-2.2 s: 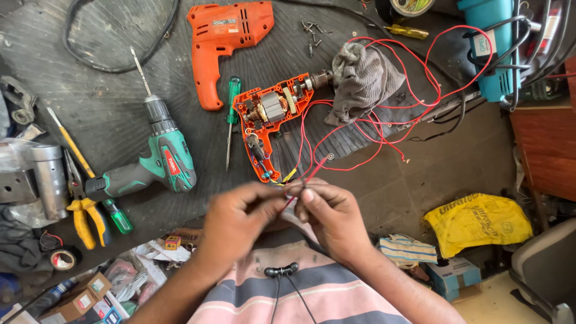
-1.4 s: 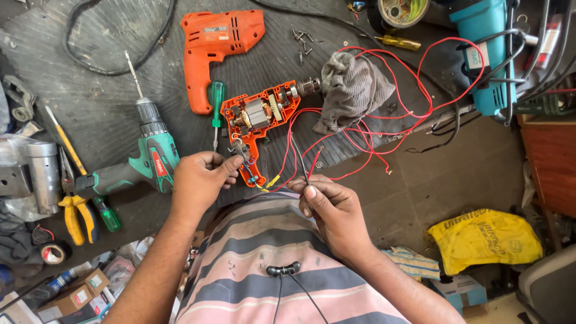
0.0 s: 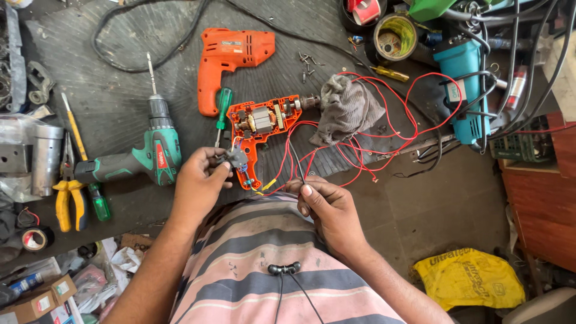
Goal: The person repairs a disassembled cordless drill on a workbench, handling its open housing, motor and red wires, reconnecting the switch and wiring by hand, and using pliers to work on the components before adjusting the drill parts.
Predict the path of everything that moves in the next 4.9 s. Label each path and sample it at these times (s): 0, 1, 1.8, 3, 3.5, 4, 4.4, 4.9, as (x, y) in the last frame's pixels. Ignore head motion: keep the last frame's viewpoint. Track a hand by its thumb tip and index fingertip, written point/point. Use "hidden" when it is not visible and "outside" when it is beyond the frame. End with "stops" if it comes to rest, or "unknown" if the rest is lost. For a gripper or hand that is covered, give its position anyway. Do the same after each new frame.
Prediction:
red test probe lead: (309, 167) outside (11, 137) outside outside outside outside outside
black test probe lead: (301, 173) outside (5, 137) outside (29, 144) (26, 150) (14, 153) (9, 139)
black drill trigger switch: (236, 158) (11, 165) (54, 140) (83, 138) stops
long green-handled screwdriver: (222, 114) (83, 113) (81, 96) stops
left hand: (229, 162)/(227, 151) outside outside outside outside outside outside outside
right hand: (303, 189)/(289, 187) outside outside outside (21, 163)/(28, 157) (24, 155)/(35, 145) (9, 159)/(22, 145) (4, 146)/(17, 135)

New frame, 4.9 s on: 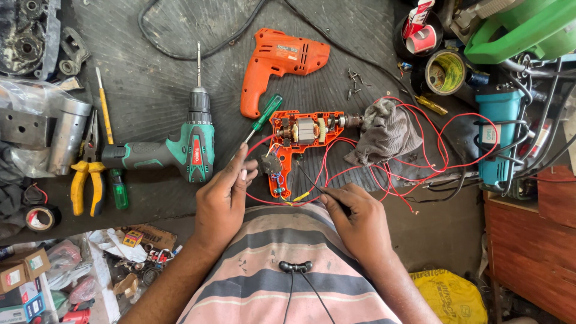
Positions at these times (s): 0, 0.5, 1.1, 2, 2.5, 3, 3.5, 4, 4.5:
red test probe lead: (246, 157) (243, 162) (250, 158) (247, 127) (298, 166) (328, 158) (321, 155) (322, 158) (324, 166)
black test probe lead: (322, 193) (315, 186) (323, 181) (315, 145) (291, 176) (326, 159) (324, 154) (324, 157) (324, 164)
left hand: (245, 173)/(244, 145) (247, 165)/(245, 154) (252, 164)/(247, 159) (247, 135)/(241, 131) (291, 168)/(287, 164) (269, 116)/(271, 105) (264, 117)/(260, 109) (267, 120)/(263, 111) (265, 122)/(265, 112)
right hand: (324, 199)/(324, 189) (316, 192)/(317, 182) (322, 185)/(323, 175) (316, 149)/(319, 143) (295, 188)/(290, 184) (322, 172)/(317, 171) (320, 167)/(315, 167) (320, 170)/(315, 169) (322, 180)/(317, 176)

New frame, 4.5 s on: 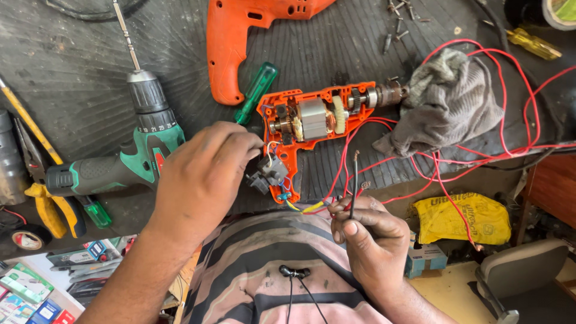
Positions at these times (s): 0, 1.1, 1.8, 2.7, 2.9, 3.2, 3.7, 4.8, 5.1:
red test probe lead: (352, 202) (276, 257) (255, 235) (251, 234) stops
black test probe lead: (353, 198) (289, 265) (346, 284) (339, 285) (337, 286) (331, 286) (321, 290) (322, 286) (330, 286)
left hand: (255, 157)/(250, 145) (279, 283)/(277, 268) (258, 248)/(247, 233) (253, 240)/(242, 246) (253, 238)/(242, 244) stops
right hand: (350, 228)/(343, 217) (298, 291)/(292, 268) (352, 298)/(350, 279) (340, 296)/(339, 278) (338, 298)/(339, 281) (333, 295)/(334, 279) (325, 296)/(323, 282) (326, 292)/(323, 279) (333, 296)/(332, 282)

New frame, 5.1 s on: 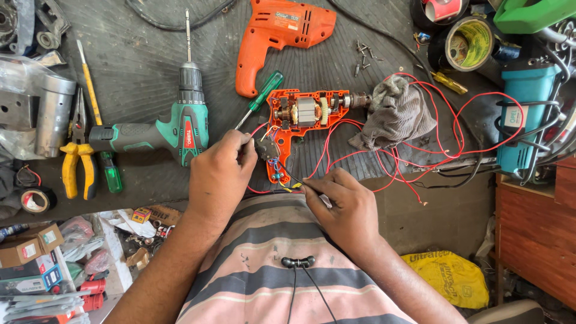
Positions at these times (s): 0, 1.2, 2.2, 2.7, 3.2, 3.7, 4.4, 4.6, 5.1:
red test probe lead: (251, 135) (253, 124) (253, 101) (237, 100) (207, 116) (151, 117) (160, 129) (164, 124) (161, 123)
black test probe lead: (304, 184) (303, 180) (301, 175) (301, 171) (284, 169) (242, 166) (243, 175) (244, 174) (257, 173)
left hand: (252, 142)/(244, 142) (254, 132)/(245, 129) (259, 95)/(251, 97) (235, 106)/(229, 104) (207, 122)/(198, 117) (151, 123)/(135, 124) (160, 135)/(150, 130) (166, 128)/(153, 126) (162, 128)/(148, 124)
right hand: (306, 191)/(306, 181) (304, 185)/(304, 175) (303, 181)/(303, 170) (303, 177)/(303, 165) (286, 176)/(287, 165) (242, 171)/(245, 161) (240, 180)/(244, 171) (241, 179)/(246, 169) (254, 175)/(260, 170)

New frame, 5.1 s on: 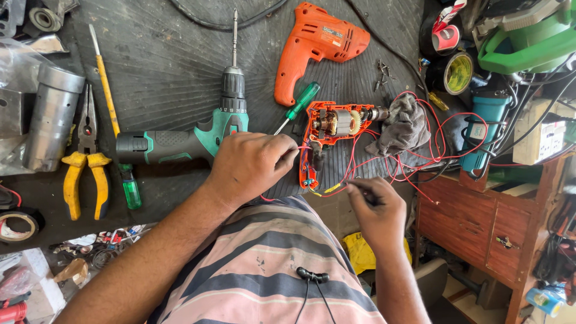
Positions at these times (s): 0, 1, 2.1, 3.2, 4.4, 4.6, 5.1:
red test probe lead: (299, 148) (299, 147) (309, 153) (317, 161) (317, 160) (319, 159) (327, 158)
black test probe lead: (353, 185) (344, 170) (346, 168) (345, 169) (344, 175) (358, 184) (373, 190)
left hand: (296, 152)/(287, 149) (295, 153)/(287, 153) (308, 161)/(296, 159) (309, 176)/(307, 170) (311, 169)/(308, 165) (311, 167)/(310, 164) (323, 161)/(323, 162)
right hand: (351, 187)/(353, 183) (344, 182)/(347, 182) (345, 182)/(348, 181) (346, 183)/(349, 182) (346, 189)/(349, 186) (362, 199)/(364, 195) (376, 196)/(377, 194)

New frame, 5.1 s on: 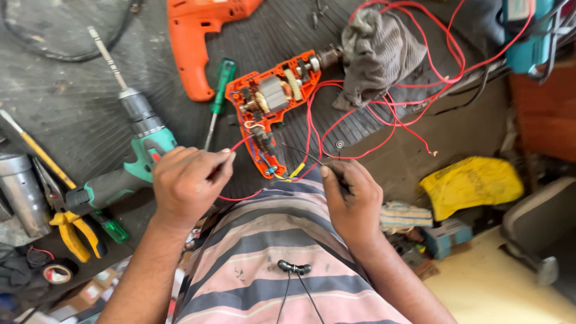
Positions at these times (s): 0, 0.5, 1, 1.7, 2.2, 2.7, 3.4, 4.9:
red test probe lead: (232, 149) (241, 153) (237, 154) (228, 176) (204, 206) (205, 204) (200, 205) (205, 221)
black test probe lead: (320, 164) (330, 178) (326, 178) (278, 229) (252, 251) (251, 247) (248, 241) (297, 221)
left hand: (232, 154)/(221, 159) (243, 155)/(233, 161) (237, 155)/(229, 162) (230, 179)/(219, 184) (209, 208)/(197, 212) (210, 206)/(195, 211) (204, 207)/(190, 211) (200, 237)/(208, 231)
right hand: (326, 170)/(328, 167) (327, 180)/(335, 175) (323, 183)/(332, 176) (276, 231)/(283, 232) (250, 251)/(256, 253) (247, 249)/(254, 250) (243, 243)/(250, 243) (298, 243)/(292, 238)

